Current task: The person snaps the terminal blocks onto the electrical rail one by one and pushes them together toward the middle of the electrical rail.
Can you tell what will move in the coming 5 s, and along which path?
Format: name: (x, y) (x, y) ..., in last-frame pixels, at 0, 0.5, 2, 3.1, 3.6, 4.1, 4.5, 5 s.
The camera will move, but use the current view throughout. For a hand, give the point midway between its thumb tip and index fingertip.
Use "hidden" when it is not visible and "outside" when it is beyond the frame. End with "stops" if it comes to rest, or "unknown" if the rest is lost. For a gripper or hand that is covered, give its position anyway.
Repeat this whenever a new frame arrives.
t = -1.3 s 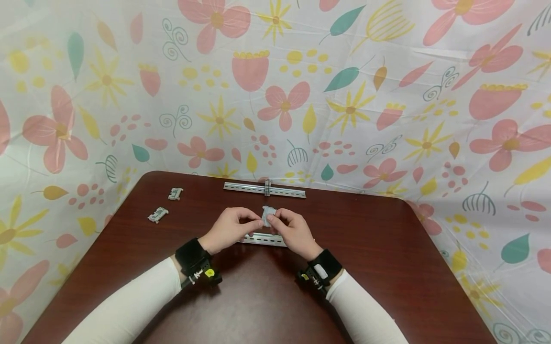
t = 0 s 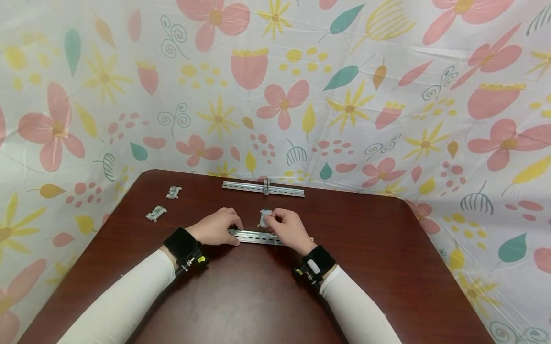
gray terminal block: (265, 218) (258, 227) (255, 232) (253, 233) (253, 233) hidden hidden hidden
right hand: (276, 222) (268, 225) (265, 229) (264, 234) (264, 235) (264, 237) stops

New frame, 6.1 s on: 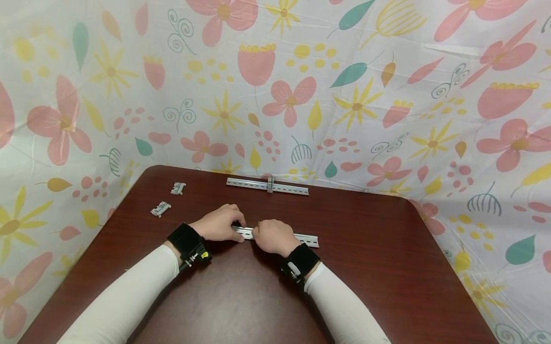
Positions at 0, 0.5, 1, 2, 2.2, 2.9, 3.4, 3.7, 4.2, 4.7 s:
left hand: (252, 235) (248, 227) (237, 212) (190, 185) (184, 184) (176, 195) (177, 199) (175, 198) (175, 203) (178, 210)

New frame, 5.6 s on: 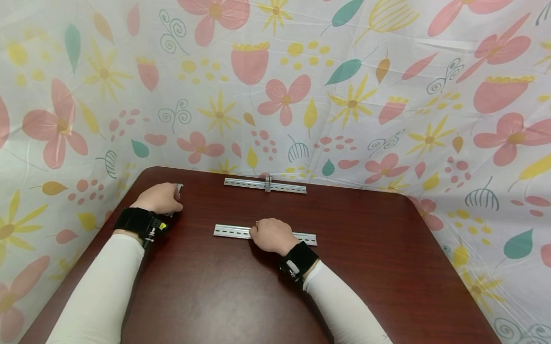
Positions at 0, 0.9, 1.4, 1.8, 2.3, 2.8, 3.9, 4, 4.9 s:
gray terminal block: hidden (206, 190) (216, 189) (228, 194) (236, 197) (244, 202) stops
left hand: (185, 207) (219, 191) (230, 189) (240, 190) (248, 193) (254, 198) stops
right hand: (266, 235) (265, 233) (264, 227) (258, 220) (251, 217) stops

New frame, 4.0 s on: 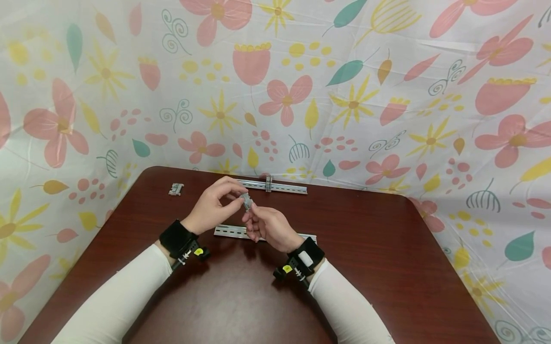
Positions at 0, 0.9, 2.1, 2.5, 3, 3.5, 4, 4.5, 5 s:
gray terminal block: (246, 202) (246, 203) (248, 209) (254, 206) (263, 203) (265, 204) (265, 207) (264, 210) (263, 216)
left hand: (253, 197) (252, 197) (254, 201) (252, 202) (250, 230) (248, 234) stops
right hand: (256, 213) (254, 216) (256, 218) (264, 213) (275, 211) (279, 212) (279, 215) (278, 218) (277, 223)

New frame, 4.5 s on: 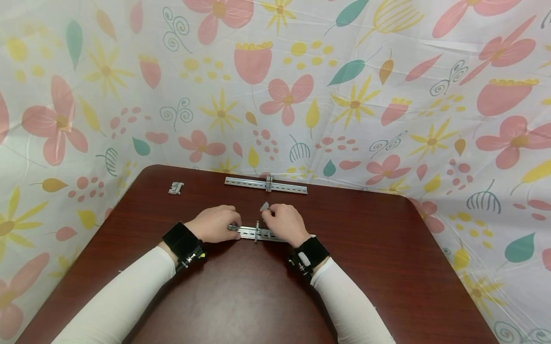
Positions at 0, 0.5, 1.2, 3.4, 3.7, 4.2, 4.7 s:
gray terminal block: (264, 209) (263, 215) (263, 220) (262, 225) stops
right hand: (279, 218) (277, 223) (277, 226) (275, 234) (276, 236) (276, 237) (275, 240)

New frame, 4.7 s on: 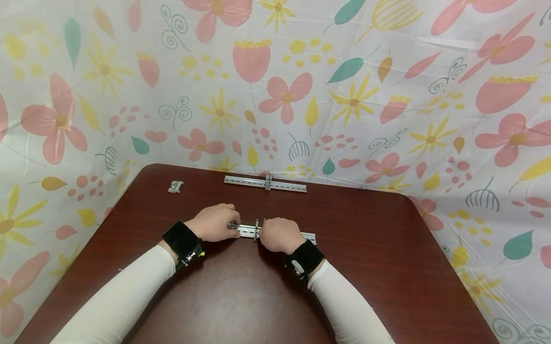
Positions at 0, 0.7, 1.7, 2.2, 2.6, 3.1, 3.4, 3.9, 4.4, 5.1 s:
left hand: (247, 233) (246, 233) (246, 234) (244, 237) (244, 238) (244, 238) (244, 235) (241, 229) (240, 228) (238, 222)
right hand: (274, 239) (275, 239) (276, 237) (273, 242) (271, 244) (271, 243) (272, 239) (275, 230) stops

